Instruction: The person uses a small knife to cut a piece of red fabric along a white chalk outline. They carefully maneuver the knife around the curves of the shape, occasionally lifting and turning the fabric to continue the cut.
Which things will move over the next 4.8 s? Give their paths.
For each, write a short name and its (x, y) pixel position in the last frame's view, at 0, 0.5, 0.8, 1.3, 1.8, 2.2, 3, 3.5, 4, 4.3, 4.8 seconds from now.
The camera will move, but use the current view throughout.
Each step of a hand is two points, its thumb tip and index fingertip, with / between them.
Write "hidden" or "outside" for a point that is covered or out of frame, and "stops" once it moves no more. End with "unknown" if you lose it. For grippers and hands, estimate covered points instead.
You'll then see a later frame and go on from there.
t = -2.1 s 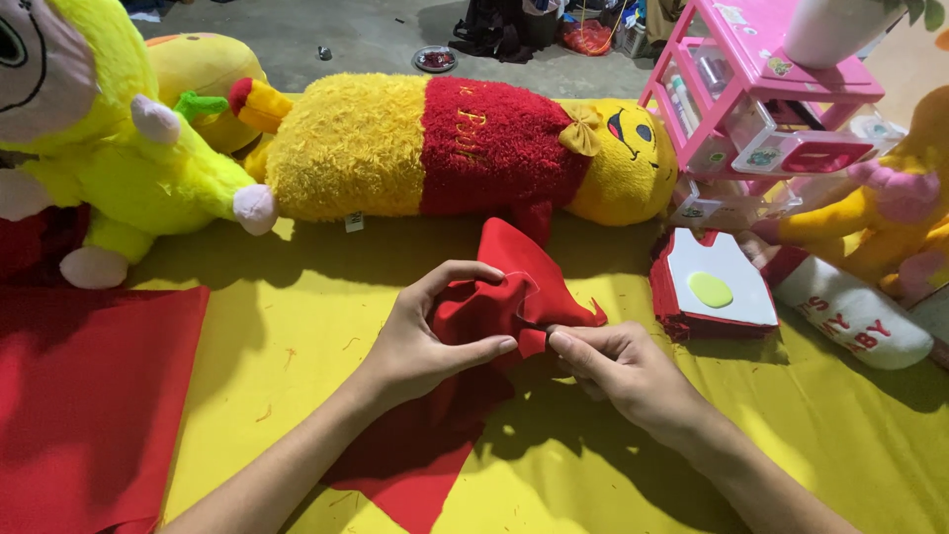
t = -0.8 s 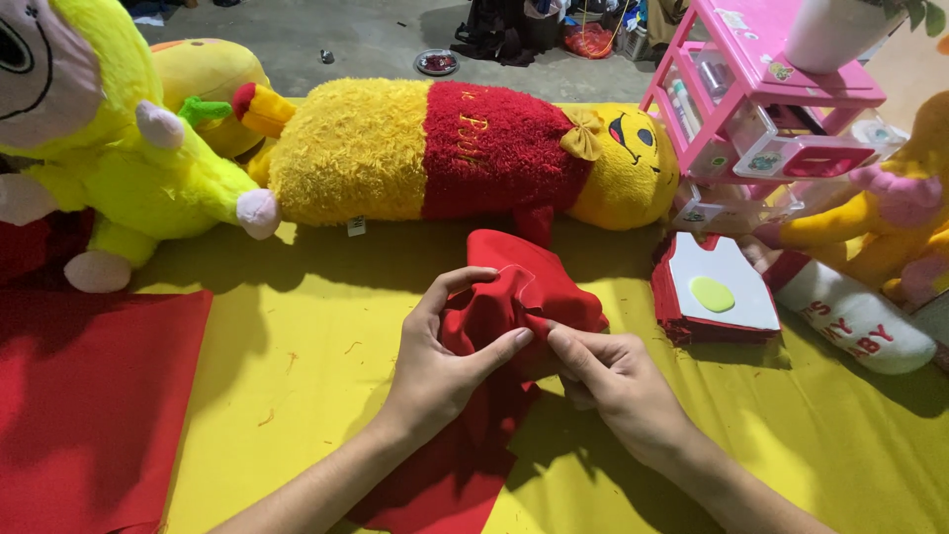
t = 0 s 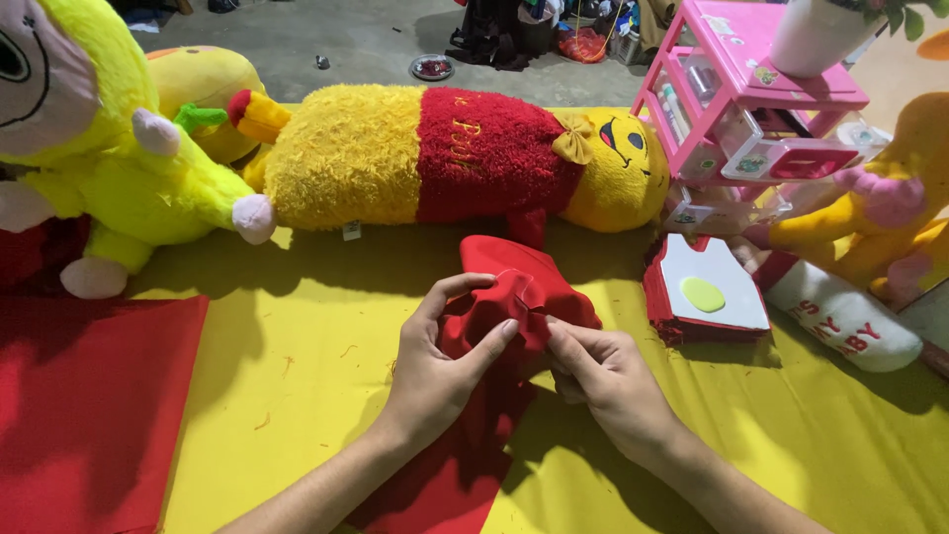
red fabric piece with chalk outline: (510, 309) (515, 315) (504, 301) (534, 316) (512, 337) (510, 347) (479, 329) (456, 322) (458, 322) (460, 325) (464, 328)
small green-handled cutter: (541, 314) (582, 339) (583, 313) (605, 294) (568, 327) (576, 333) (541, 330) (506, 298) (505, 308) stops
left hand: (512, 325)/(496, 283) (514, 330)/(513, 275) (445, 280)/(410, 200) (365, 203)/(402, 206) (516, 344)/(485, 262) (510, 338)/(466, 280) (480, 305)/(423, 275) (459, 291)/(391, 250) (458, 291)/(397, 255) (465, 292)/(407, 254) (474, 302)/(420, 262)
right hand: (552, 334)/(516, 320) (544, 330)/(526, 328) (566, 337)/(577, 345) (584, 323)/(582, 322) (557, 369)/(541, 352) (568, 351)/(540, 315) (532, 331)/(529, 316) (510, 291)/(526, 348) (514, 317)/(496, 303) (511, 316)/(495, 300) (509, 322)/(491, 312)

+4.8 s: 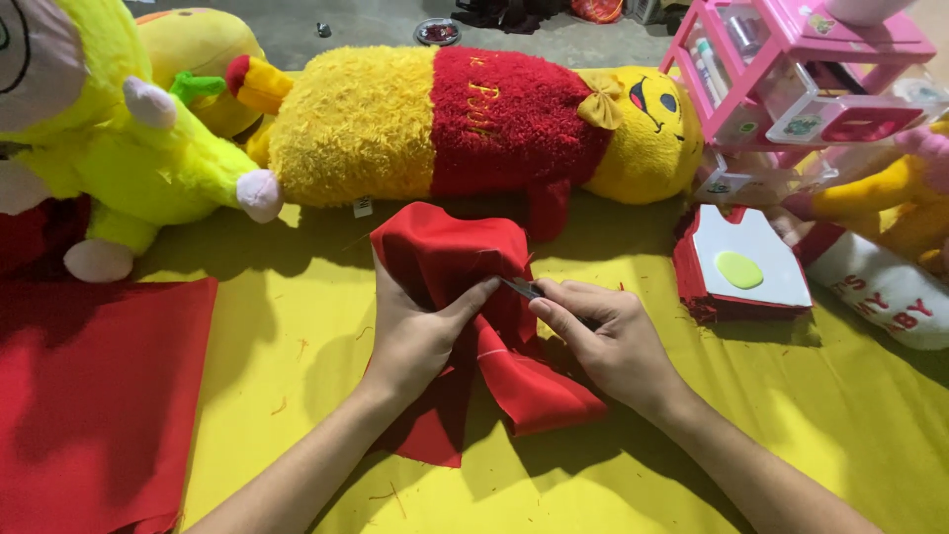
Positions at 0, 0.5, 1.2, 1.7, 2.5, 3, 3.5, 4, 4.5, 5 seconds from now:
left hand: (497, 283)/(438, 241) (499, 286)/(440, 244) (502, 289)/(450, 247) (500, 288)/(452, 247) (499, 283)/(465, 258) (503, 284)/(485, 273) (509, 287)/(497, 280) (495, 278)/(489, 273) (498, 283)/(499, 275) (502, 284)/(507, 276)

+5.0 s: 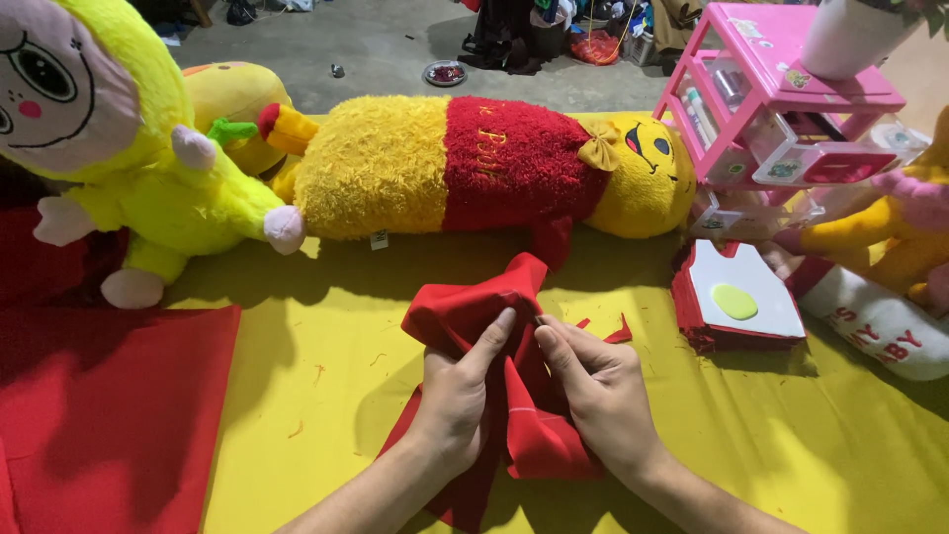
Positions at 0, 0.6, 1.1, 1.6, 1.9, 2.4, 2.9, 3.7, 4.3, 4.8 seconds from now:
red fabric piece with chalk outline: (509, 350) (509, 350) (474, 342) (500, 371) (507, 371) (514, 366) (528, 369) (518, 378) (493, 365) (490, 370)
small green-handled cutter: (537, 320) (542, 318) (526, 322) (584, 334) (590, 327) (598, 318) (603, 311) (571, 323) (537, 319) (533, 326)
left hand: (510, 313)/(515, 305) (517, 315)/(518, 304) (465, 282)/(458, 274) (522, 340)/(523, 311) (528, 330)/(531, 311) (513, 320)/(465, 261) (504, 321)/(494, 247) (519, 335)/(524, 320) (495, 312)/(492, 291) (496, 313)/(490, 293)
right hand: (542, 340)/(533, 319) (544, 335)/(527, 327) (538, 344)/(527, 321) (540, 333)/(543, 309) (545, 325)/(552, 304) (563, 312)/(567, 295) (576, 298)/(578, 284) (545, 326)/(546, 315) (549, 331)/(557, 367) (543, 338)/(525, 355)

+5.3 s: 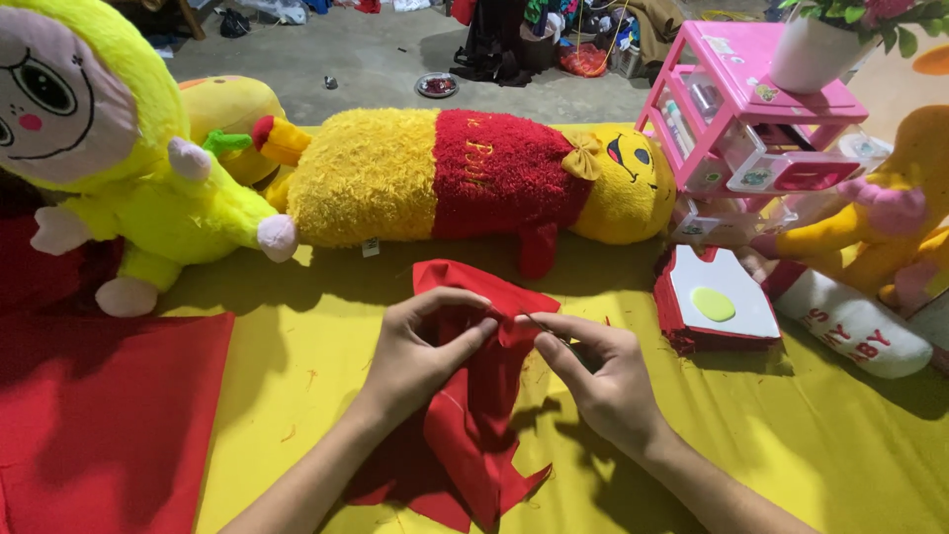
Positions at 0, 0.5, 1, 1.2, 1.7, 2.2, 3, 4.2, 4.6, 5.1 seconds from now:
small green-handled cutter: (564, 341) (540, 357) (554, 345) (546, 339) (521, 330) (524, 329) (521, 332) stops
left hand: (494, 324)/(491, 308) (492, 321)/(490, 306) (499, 332)/(500, 309) (494, 330)/(503, 315) (458, 294)/(407, 220) (495, 324)/(483, 285) (496, 331)/(484, 293) stops
right hand: (539, 339)/(521, 322) (537, 365)/(516, 331) (528, 345)/(516, 333) (525, 344)/(509, 338) (536, 338)/(505, 334) (539, 328)/(586, 367) (538, 336)/(580, 370) (529, 339)/(559, 385) (532, 343)/(524, 375) (531, 341)/(563, 382)

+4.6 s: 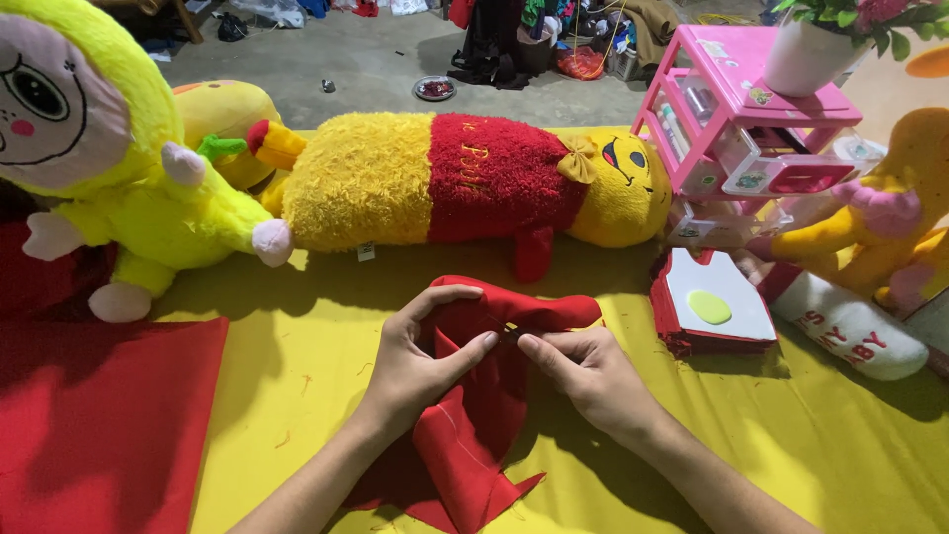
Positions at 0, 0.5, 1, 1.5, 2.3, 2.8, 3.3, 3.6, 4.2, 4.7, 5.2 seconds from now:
red fabric piece with chalk outline: (483, 389) (482, 390) (484, 390) (485, 390) (486, 392) (486, 391) (485, 392) (482, 382) (492, 402) (542, 382) (515, 318)
small green-handled cutter: (513, 337) (511, 337) (512, 338) (512, 337) (512, 336) (512, 337) (512, 336) (528, 318) (581, 329) (672, 347) (641, 350)
left hand: (493, 336)/(481, 295) (494, 335)/(482, 295) (495, 337)/(483, 295) (499, 341)/(487, 298) (499, 340)/(487, 298) (498, 340)/(486, 299) (503, 346)/(491, 299) (465, 314)/(465, 277) (520, 375)/(502, 239) (604, 504)/(575, 519) (525, 327)/(445, 278)
right hand: (525, 344)/(517, 377) (524, 343)/(556, 383) (523, 344)/(537, 384) (524, 343)/(528, 384) (522, 344)/(536, 387) (524, 343)/(544, 387) (522, 341)/(565, 389) (546, 322)/(573, 374) (542, 359)/(571, 346) (621, 322)/(647, 345) (590, 347)/(615, 373)

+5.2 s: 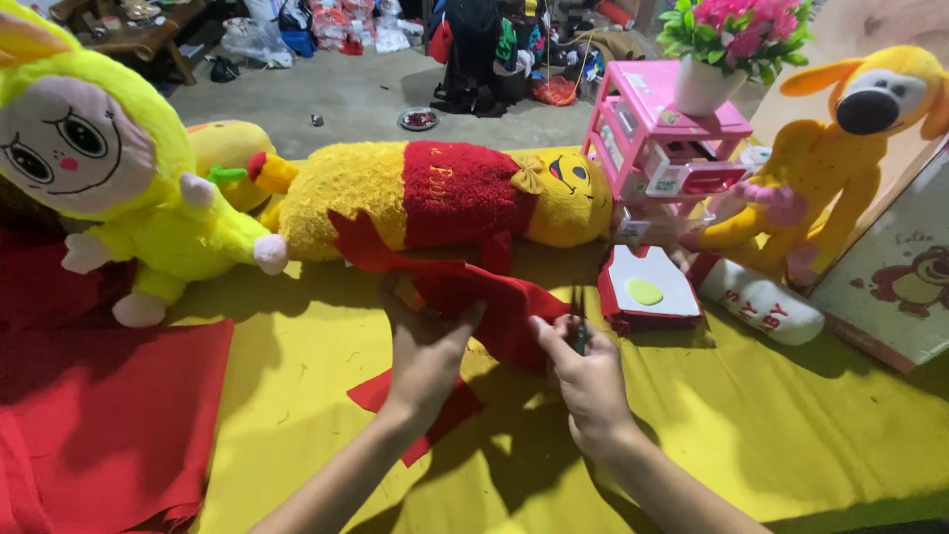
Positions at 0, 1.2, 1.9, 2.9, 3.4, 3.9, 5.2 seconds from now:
small green-handled cutter: (578, 322) (529, 337) (510, 321) stops
left hand: (480, 304)/(416, 269) (484, 309)/(472, 281) (476, 311)/(459, 274) (479, 312)/(458, 282) (482, 313)/(461, 281) stops
right hand: (538, 322)/(558, 341) (505, 340)/(516, 366) (519, 318)/(527, 356) (520, 328)/(518, 363) (519, 327)/(536, 364) (519, 326)/(525, 363) (516, 327)/(539, 364)

